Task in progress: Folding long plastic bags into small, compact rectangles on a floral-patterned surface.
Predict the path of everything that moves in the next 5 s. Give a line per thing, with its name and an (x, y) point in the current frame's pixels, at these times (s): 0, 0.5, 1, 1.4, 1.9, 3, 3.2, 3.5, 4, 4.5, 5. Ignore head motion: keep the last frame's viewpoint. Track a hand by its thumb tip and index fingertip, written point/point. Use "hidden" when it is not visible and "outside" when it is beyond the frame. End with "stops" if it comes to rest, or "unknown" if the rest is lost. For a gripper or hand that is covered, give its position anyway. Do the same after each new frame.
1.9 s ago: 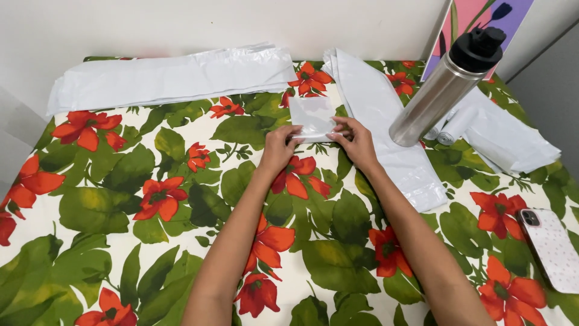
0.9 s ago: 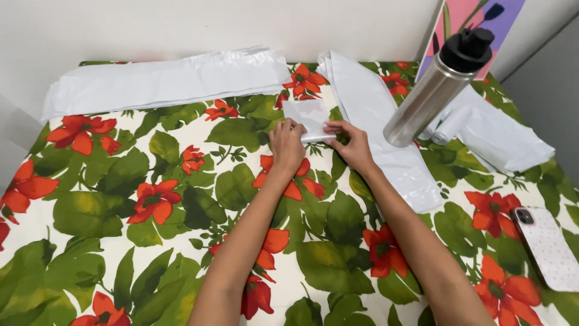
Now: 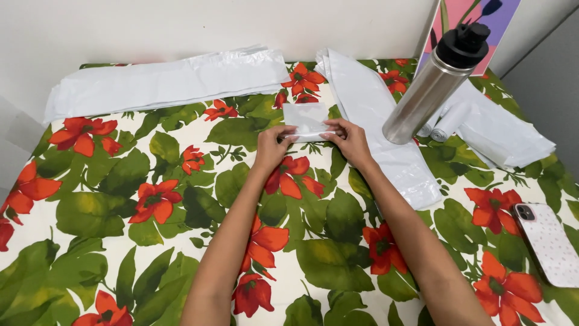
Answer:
left hand: (295, 139)/(297, 129) (290, 131)/(289, 125) (293, 137)/(299, 137) (296, 140)/(299, 133) (295, 131)/(287, 118) (299, 139)/(301, 132) (299, 135)/(297, 125) (298, 128)/(291, 121) (298, 125)/(288, 117) (298, 135)/(301, 128) (296, 126)/(297, 122)
right hand: (323, 137)/(323, 123) (320, 131)/(326, 119) (320, 140)/(316, 130) (320, 136)/(320, 127) (321, 129)/(322, 119) (319, 134)/(321, 121) (320, 129)/(322, 119) (323, 128)/(323, 117) (316, 136)/(315, 122) (318, 131)/(317, 119) (320, 125)/(322, 115)

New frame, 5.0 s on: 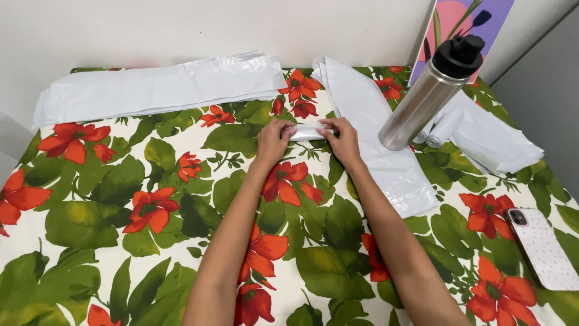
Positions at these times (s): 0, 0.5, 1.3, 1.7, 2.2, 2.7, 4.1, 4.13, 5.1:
small rolled white plastic bag: (308, 132) (307, 132) (308, 135) (304, 136) (304, 136) (315, 135) (308, 135) (309, 136) (305, 145)
left hand: (294, 132)/(295, 128) (291, 130)/(297, 123) (299, 142)/(300, 124) (295, 136)/(292, 123) (290, 132)/(289, 125) (306, 141)/(310, 134) (321, 141)/(313, 150) (322, 144)/(315, 150) (320, 146)/(317, 150)
right hand: (318, 131)/(320, 122) (318, 128)/(322, 117) (314, 140)/(318, 122) (312, 135)/(318, 121) (313, 129)/(317, 119) (321, 122)/(318, 120) (301, 105)/(299, 116) (299, 104)/(297, 115) (276, 117)/(276, 125)

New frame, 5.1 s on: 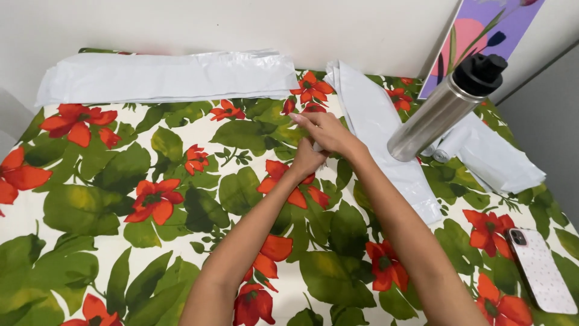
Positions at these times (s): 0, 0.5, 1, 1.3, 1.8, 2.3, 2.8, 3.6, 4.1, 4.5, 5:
small rolled white plastic bag: (318, 148) (318, 144) (333, 138) (338, 147) (337, 146) (335, 146) (322, 146) (313, 148) (316, 153) (315, 152) (319, 144)
left hand: (330, 150)/(328, 154) (337, 142)/(332, 152) (349, 144)/(339, 131) (341, 123)/(346, 109) (339, 122)/(346, 112) (339, 122)/(339, 111) (333, 124)/(321, 116) (324, 128)/(307, 126) (320, 129)/(302, 129) (324, 122)/(308, 127) (327, 115)/(323, 120)
right hand: (294, 118)/(291, 125) (320, 122)/(311, 116) (336, 129)/(345, 124) (349, 121)/(354, 124) (345, 120)/(346, 128) (345, 120)/(343, 132) (328, 143)/(330, 152) (325, 143)/(325, 153) (318, 146)/(321, 155) (317, 142)/(316, 151) (329, 129)/(328, 143)

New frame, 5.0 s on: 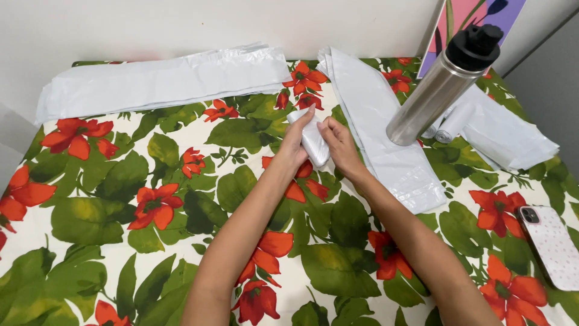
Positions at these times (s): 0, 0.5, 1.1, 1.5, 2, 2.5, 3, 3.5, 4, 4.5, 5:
small rolled white plastic bag: (311, 139) (299, 131) (308, 125) (315, 130) (327, 122) (332, 131) (334, 124) (326, 118) (319, 129) (322, 101) (302, 93)
left hand: (317, 108)/(315, 113) (299, 96)/(289, 105) (293, 96)/(290, 109) (302, 108)/(306, 118) (312, 110)/(308, 120) (327, 123)/(322, 126) (316, 116)/(312, 120) (315, 110)/(310, 106) (310, 113)/(317, 122) (308, 122)/(318, 131) (322, 139)/(323, 135)
right hand: (319, 123)/(320, 137) (311, 128)/(303, 127) (326, 126)/(326, 131) (333, 125)/(332, 132) (351, 112)/(348, 119) (347, 121)/(346, 125) (360, 102)/(351, 111) (329, 115)/(330, 108) (311, 146)/(310, 106) (310, 104)/(317, 95) (306, 96)/(306, 90)

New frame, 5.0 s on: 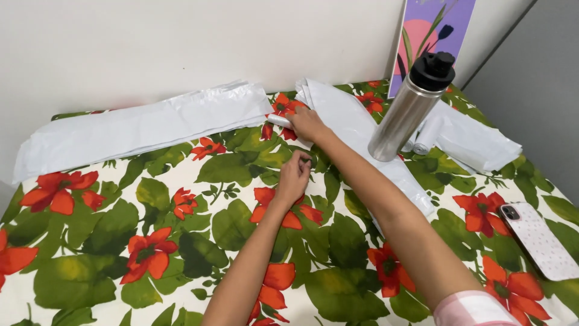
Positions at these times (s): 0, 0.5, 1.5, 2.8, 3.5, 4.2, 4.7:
long white plastic bag: (360, 140) (360, 140) (387, 151) (385, 158) (375, 140) (327, 154) (250, 151)
steel bottle with black lid: (409, 110) (409, 110) (424, 107) (415, 108) (417, 106) (406, 108) (406, 108)
left hand: (310, 165)/(310, 160) (311, 166)/(314, 161) (439, 249)/(428, 244) (410, 201)/(411, 200) (370, 187)/(367, 188) (299, 239)/(297, 241) (304, 247)/(301, 243)
right hand: (289, 125)/(287, 119) (372, 83)/(366, 78) (409, 111)/(428, 82) (399, 120)/(417, 96) (390, 119)/(421, 93) (424, 96)/(485, 79) (295, 123)/(304, 123)

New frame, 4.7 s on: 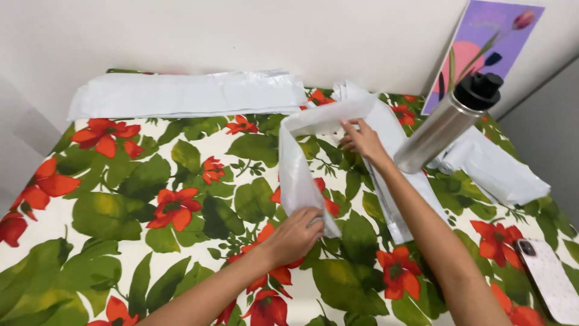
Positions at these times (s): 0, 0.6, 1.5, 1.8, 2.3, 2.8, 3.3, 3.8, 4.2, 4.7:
small rolled white plastic bag: (329, 119) (329, 119) (329, 119) (329, 119) (323, 116) (320, 140) (308, 174) (305, 190) (304, 207) (307, 185)
long white plastic bag: (294, 136) (297, 181) (304, 144) (300, 143) (291, 144) (294, 150) (292, 146) (297, 150) (299, 153) (304, 139)
left hand: (323, 236)/(320, 232) (328, 282)/(345, 272) (316, 240)/(321, 217) (322, 238)/(326, 204) (324, 243)/(331, 216) (331, 233)/(337, 211) (291, 172)/(286, 165) (292, 157)/(283, 153) (295, 141)/(267, 132) (296, 120)/(290, 121)
right hand: (340, 120)/(346, 123) (270, 145)/(273, 109) (316, 96)/(312, 90) (322, 87)/(330, 70) (332, 130)/(330, 115) (332, 143)/(326, 136) (318, 181)/(313, 166) (322, 196)/(314, 184) (323, 209)/(313, 200) (324, 189)/(316, 180)

